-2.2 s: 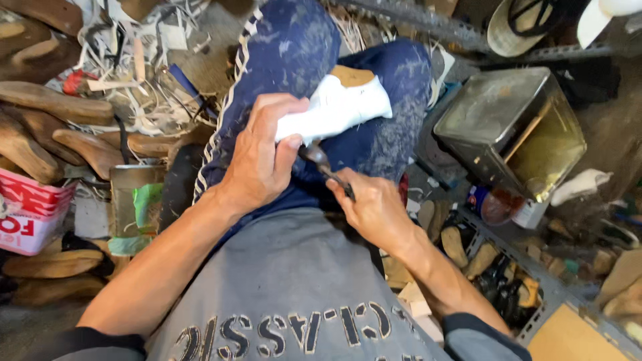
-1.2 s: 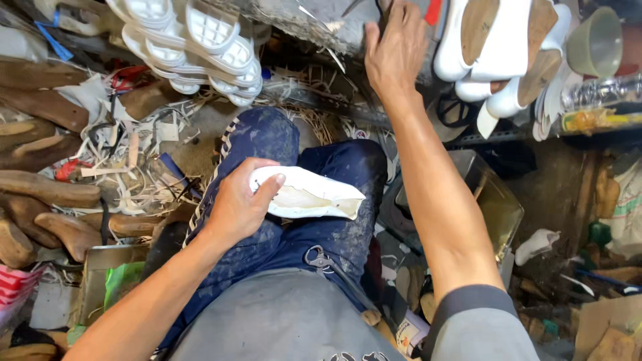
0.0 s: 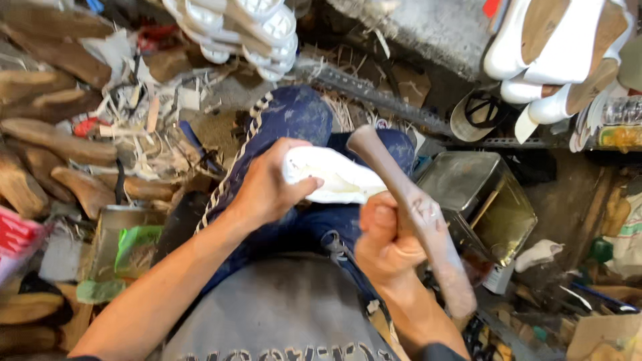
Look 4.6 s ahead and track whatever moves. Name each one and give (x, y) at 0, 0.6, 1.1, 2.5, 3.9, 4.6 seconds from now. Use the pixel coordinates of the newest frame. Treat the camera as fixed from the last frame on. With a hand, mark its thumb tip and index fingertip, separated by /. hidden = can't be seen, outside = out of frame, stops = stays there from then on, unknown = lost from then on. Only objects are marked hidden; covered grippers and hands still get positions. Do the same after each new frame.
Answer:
white shoe on a wooden last: (331, 174) (321, 170) (318, 179) (340, 183) (343, 190) (374, 181)
cobbler's hammer with wooden handle: (411, 216) (387, 213) (457, 222) (397, 195) (459, 193) (467, 218)
left hand: (318, 183)/(310, 143) (313, 178)/(304, 141) (317, 182)/(326, 132) (354, 115)/(373, 134) (356, 176)/(362, 136) (340, 219)/(355, 152)
right hand: (323, 200)/(319, 190) (322, 195)/(328, 188) (473, 214)/(446, 199) (374, 184)/(377, 193) (438, 188)/(438, 184) (449, 213)/(448, 207)

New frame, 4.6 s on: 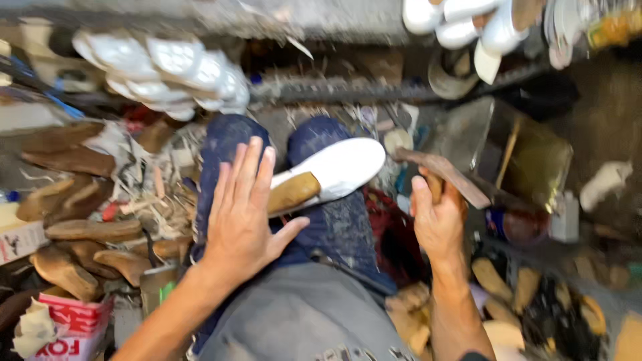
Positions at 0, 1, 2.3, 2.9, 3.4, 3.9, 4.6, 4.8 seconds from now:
white shoe on a wooden last: (321, 176) (291, 178) (298, 174) (283, 181) (242, 157) (268, 174) stops
cobbler's hammer with wooden handle: (437, 180) (333, 140) (363, 165) outside stops
left hand: (307, 222)/(285, 158) (290, 206)/(276, 183) (289, 201)/(274, 175) (303, 222)/(303, 201) (209, 136)/(242, 125) (221, 150)/(274, 142) (219, 150)/(272, 140) (216, 150)/(269, 139)
right hand: (419, 181)/(420, 175) (322, 144)/(312, 144) (335, 162)/(338, 159) (345, 5)/(367, 15) (330, 113)/(332, 92) (310, 204)/(301, 191) (299, 209)/(310, 169) (346, 168)/(359, 139)

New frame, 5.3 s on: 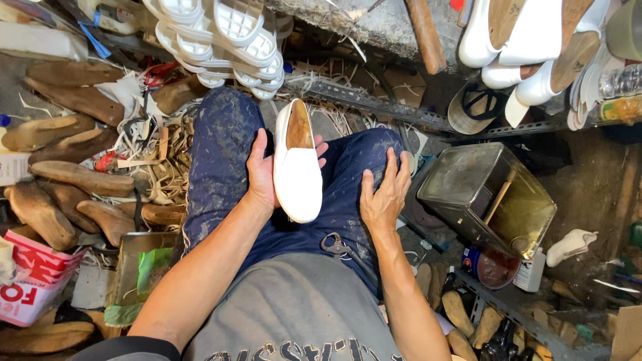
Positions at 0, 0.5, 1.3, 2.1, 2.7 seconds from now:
white shoe on a wooden last: (297, 161) (298, 164) (324, 200) (352, 178) (356, 178)
metal lasting pliers: (343, 254) (351, 258) (385, 209) (382, 211) (397, 203)
left hand: (259, 128)/(310, 133) (262, 131)/(320, 132) (349, 190)/(337, 144) (356, 188)/(364, 164) (357, 187)/(367, 165)
right hand: (371, 170)/(392, 148) (359, 273)/(368, 265) (380, 225)/(374, 219) (404, 240)/(398, 220) (410, 219)/(396, 210)

